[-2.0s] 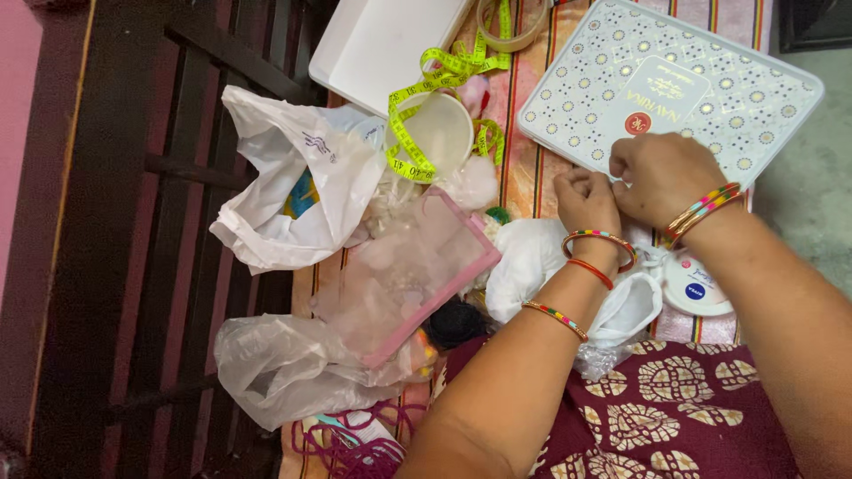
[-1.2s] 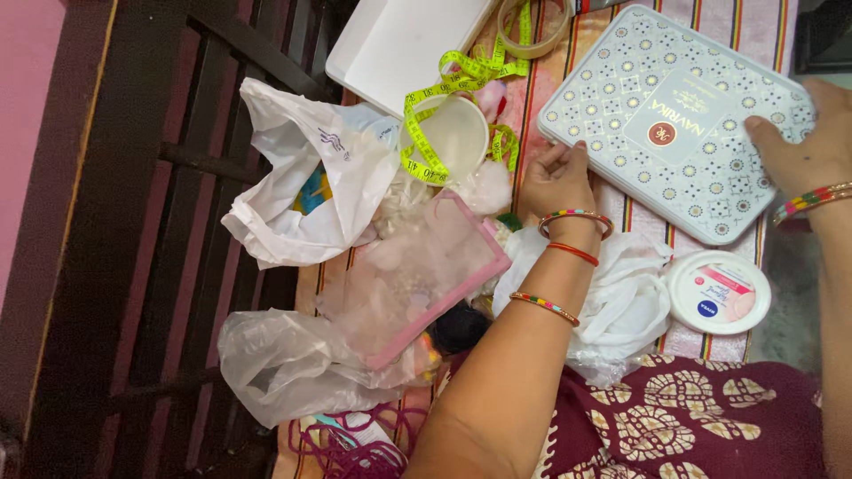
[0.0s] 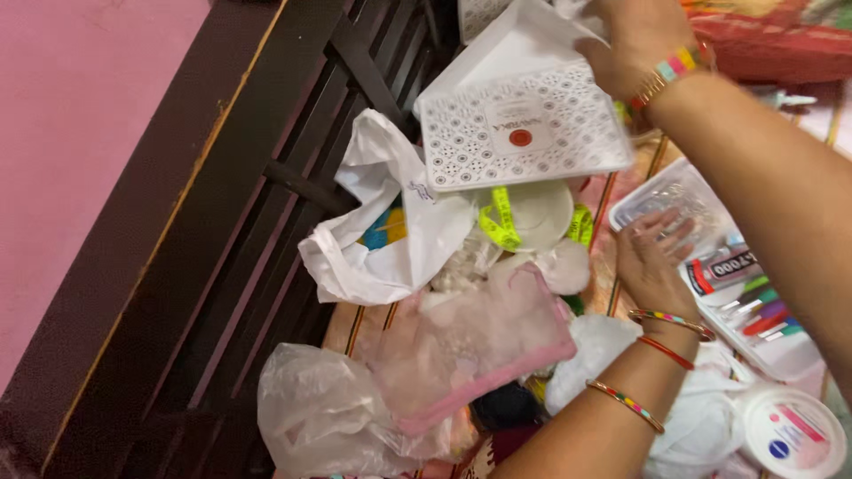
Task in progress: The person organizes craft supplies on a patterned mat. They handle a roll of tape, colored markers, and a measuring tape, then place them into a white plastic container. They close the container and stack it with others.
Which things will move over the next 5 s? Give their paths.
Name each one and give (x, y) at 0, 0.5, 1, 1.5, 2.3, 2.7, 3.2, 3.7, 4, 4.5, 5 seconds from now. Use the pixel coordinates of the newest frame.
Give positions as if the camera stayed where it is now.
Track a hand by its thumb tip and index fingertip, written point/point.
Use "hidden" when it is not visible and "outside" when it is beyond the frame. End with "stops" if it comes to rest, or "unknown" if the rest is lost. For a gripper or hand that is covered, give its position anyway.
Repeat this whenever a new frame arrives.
white patterned Navrika lid: hidden hidden (811, 64) (787, 245) (765, 241) (780, 244) (777, 245) stops
white plastic container of craft supplies: (719, 266) (680, 249) (745, 255) (785, 258) (795, 262) (818, 268) (816, 269) (815, 269) (825, 272) (830, 275) (823, 270)
left hand: (632, 227)/(654, 218) (628, 215)/(662, 219) (646, 206)/(664, 207) (661, 200)/(665, 189) (628, 185)/(633, 172) (635, 182)/(634, 173) (630, 183)/(630, 176) (626, 180)/(632, 173) (623, 182)/(629, 174) (618, 182)/(627, 172) (625, 181)/(634, 170)
right hand: (583, 63)/(610, 27) (558, 96)/(574, 78) (769, 126)/(789, 114) outside outside outside outside (849, 323)/outside outside outside outside

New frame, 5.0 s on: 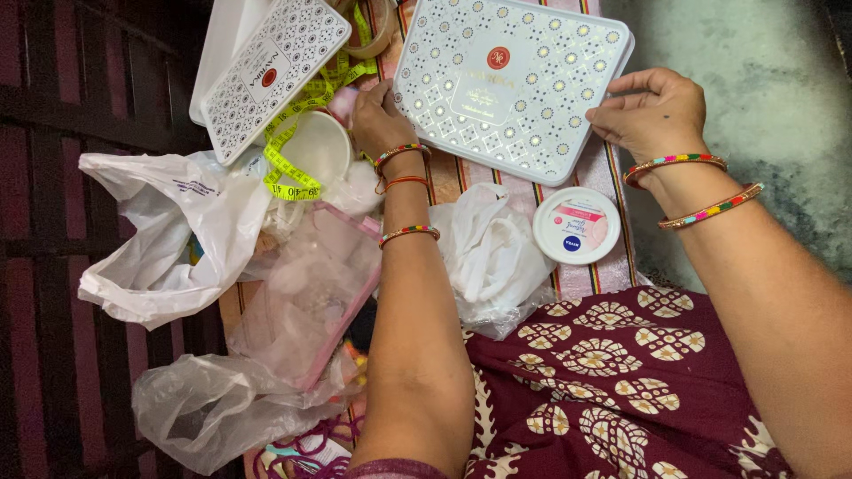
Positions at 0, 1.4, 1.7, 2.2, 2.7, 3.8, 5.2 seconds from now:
white patterned Navrika lid: (509, 82) (505, 86) (499, 96) (495, 96) (494, 99) (521, 96) (535, 79)
white plastic container of craft supplies: (511, 92) (509, 95) (499, 104) (493, 104) (493, 105) (520, 103) (537, 86)
left hand: (387, 97)/(387, 83) (390, 100)/(391, 88) (387, 112)/(386, 100) (390, 120)/(390, 109) (391, 131)/(394, 92) (396, 119)/(395, 120) (419, 146)/(421, 153)
right hand: (594, 111)/(611, 89) (577, 133)/(598, 116) (562, 148)/(587, 134) (581, 95)/(599, 106) (601, 59)/(611, 85) (625, 46)/(631, 64) (477, 168)/(460, 160)

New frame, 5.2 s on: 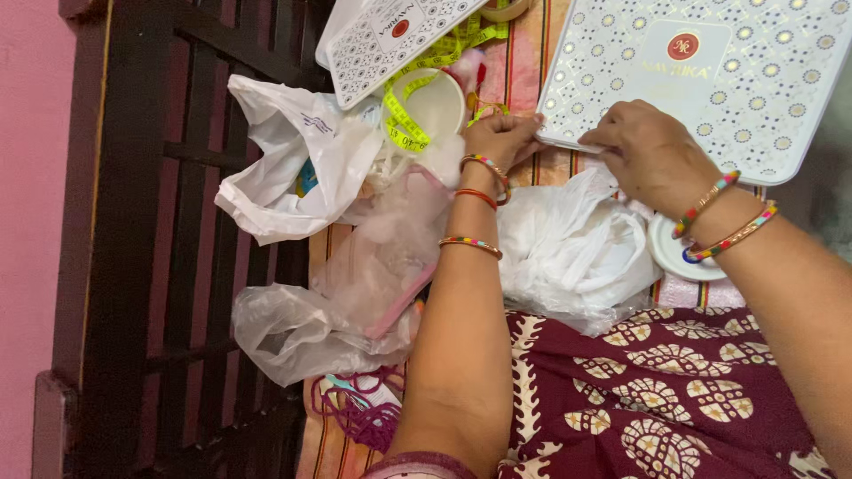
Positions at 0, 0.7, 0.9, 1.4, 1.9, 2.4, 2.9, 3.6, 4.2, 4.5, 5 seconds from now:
white patterned Navrika lid: (695, 67) (700, 71) (699, 68) (697, 68) (697, 66) (706, 68) (702, 81) (740, 26) (738, 35) (740, 35) (691, 45)
white plastic container of craft supplies: (695, 75) (701, 79) (699, 76) (698, 76) (696, 75) (705, 77) (701, 89) (738, 36) (737, 47) (738, 47) (687, 54)
left hand: (536, 120)/(534, 127) (543, 121)/(545, 121) (542, 122)/(545, 121) (546, 124)/(546, 126) (552, 124)/(548, 128) (562, 133)/(553, 139) (555, 101)/(550, 112) (668, 128)/(661, 143) (602, 102)/(602, 107) (606, 113)/(601, 112) (627, 149)/(621, 137)
right hand: (601, 154)/(585, 142) (603, 159)/(592, 146) (608, 158)/(589, 146) (603, 162)/(595, 152) (619, 167)/(598, 154) (627, 171)/(620, 159) (654, 186)/(643, 180) (807, 71)/(846, 25) (830, 64)/outside (838, 55)/(838, 54) (765, 57)/(763, 58)

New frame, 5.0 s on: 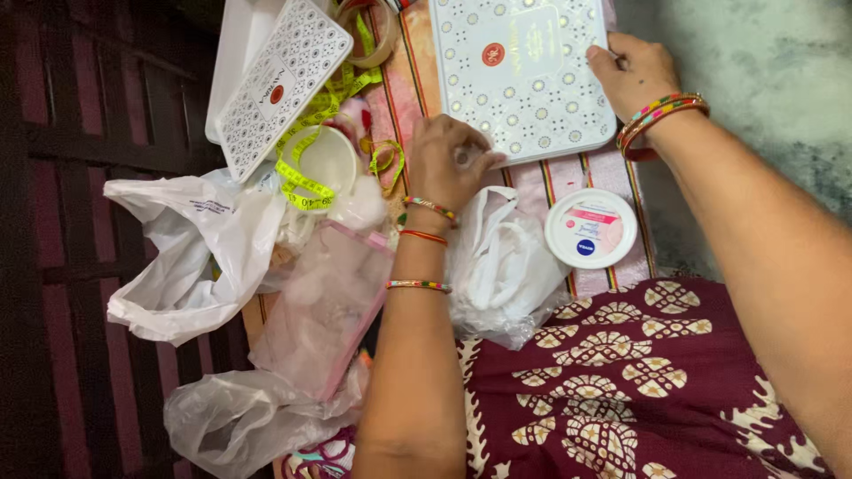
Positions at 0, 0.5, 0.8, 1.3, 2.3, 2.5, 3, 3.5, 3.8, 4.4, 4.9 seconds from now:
white patterned Navrika lid: (522, 60) (515, 64) (513, 66) (510, 70) (502, 65) (502, 64) (499, 59) (494, 61) (492, 62) (490, 63) (493, 56)
white plastic container of craft supplies: (522, 68) (515, 72) (513, 73) (511, 78) (502, 72) (502, 72) (499, 67) (494, 69) (492, 70) (490, 71) (493, 63)
left hand: (498, 161)/(487, 152) (514, 159)/(516, 151) (519, 160)/(518, 150) (535, 159)/(537, 147) (534, 158)/(548, 140) (534, 157)/(548, 140) (533, 152)/(543, 141) (547, 157)/(557, 137) (546, 155)/(556, 138) (540, 153)/(547, 140) (515, 153)/(521, 137)
right hand: (588, 56)/(590, 56) (573, 156)/(576, 135) (570, 150)/(581, 136) (595, 142)/(573, 138) (570, 120)/(587, 121) (572, 122)/(588, 121) (569, 120)/(588, 117) (567, 120)/(582, 122) (563, 122)/(579, 126) (549, 129)/(562, 156) (584, 68)/(579, 137)

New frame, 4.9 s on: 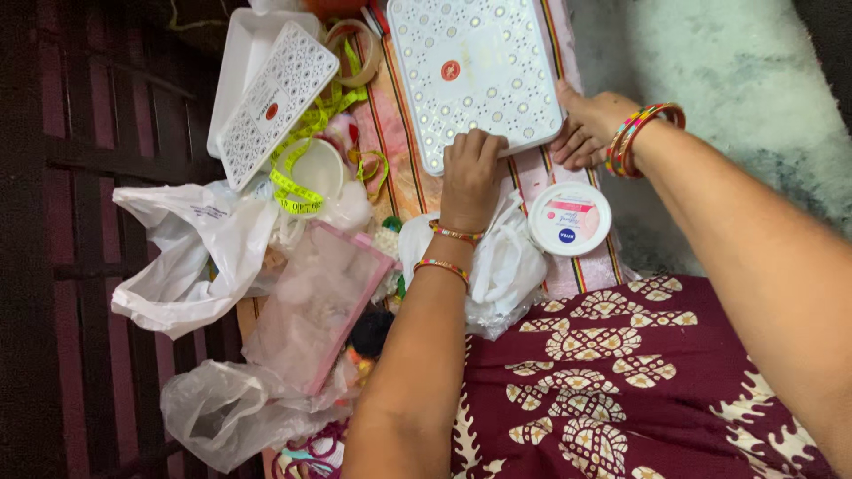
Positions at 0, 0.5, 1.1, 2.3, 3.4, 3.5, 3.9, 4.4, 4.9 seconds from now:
white patterned Navrika lid: (475, 73) (472, 70) (451, 83) (433, 131) (408, 125) (406, 127) (405, 130) (402, 136) (431, 131)
white plastic container of craft supplies: (475, 80) (472, 78) (453, 90) (441, 179) (412, 173) (407, 177) (401, 176) (406, 157) (439, 167)
left hand: (498, 161)/(502, 146) (501, 171)/(495, 157) (482, 184)/(473, 156) (444, 216)/(392, 161) (366, 178)/(322, 156) (354, 183)/(325, 153) (363, 204)/(330, 163) (339, 179)/(318, 164) (340, 182)/(347, 169)
right hand: (559, 82)/(559, 146) (544, 112)/(556, 118) (493, 146)/(506, 145) (451, 216)/(419, 153) (410, 153)/(408, 144) (403, 165)/(406, 156) (395, 180)/(406, 174) (400, 214)/(377, 188) (481, 145)/(485, 94)

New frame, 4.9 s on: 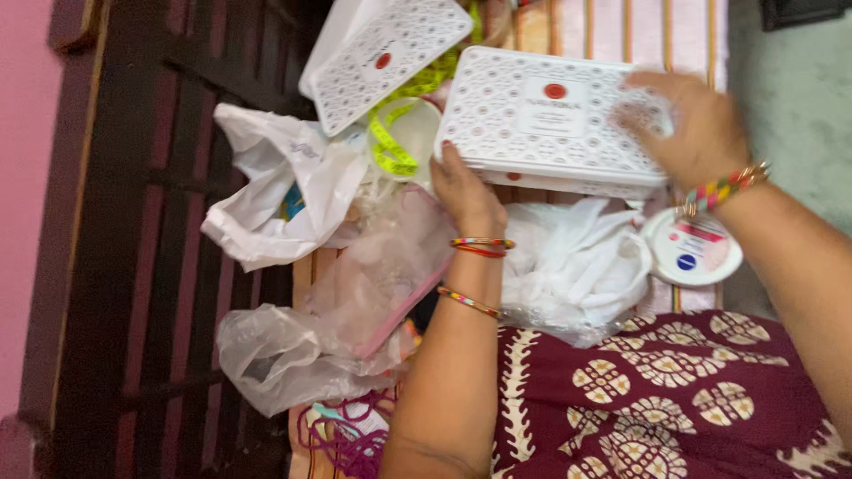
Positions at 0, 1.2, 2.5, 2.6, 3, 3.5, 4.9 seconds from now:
white patterned Navrika lid: (556, 113) (587, 68) (589, 79) (566, 97) (569, 93) (539, 107) (612, 112)
white plastic container of craft supplies: (552, 153) (586, 80) (589, 89) (572, 104) (583, 91) (569, 53) (615, 101)
left hand: (445, 145)/(449, 134) (561, 137)/(529, 113) (562, 153)/(570, 131) (539, 143)/(557, 126) (528, 139)/(534, 122) (489, 141)/(524, 111) (537, 131)/(533, 119)
right hand: (608, 139)/(628, 88) (649, 85)/(676, 72) (656, 77)/(668, 73) (635, 92)/(658, 80) (682, 56)/(694, 54) (656, 112)/(675, 61) (737, 35)/(728, 61)

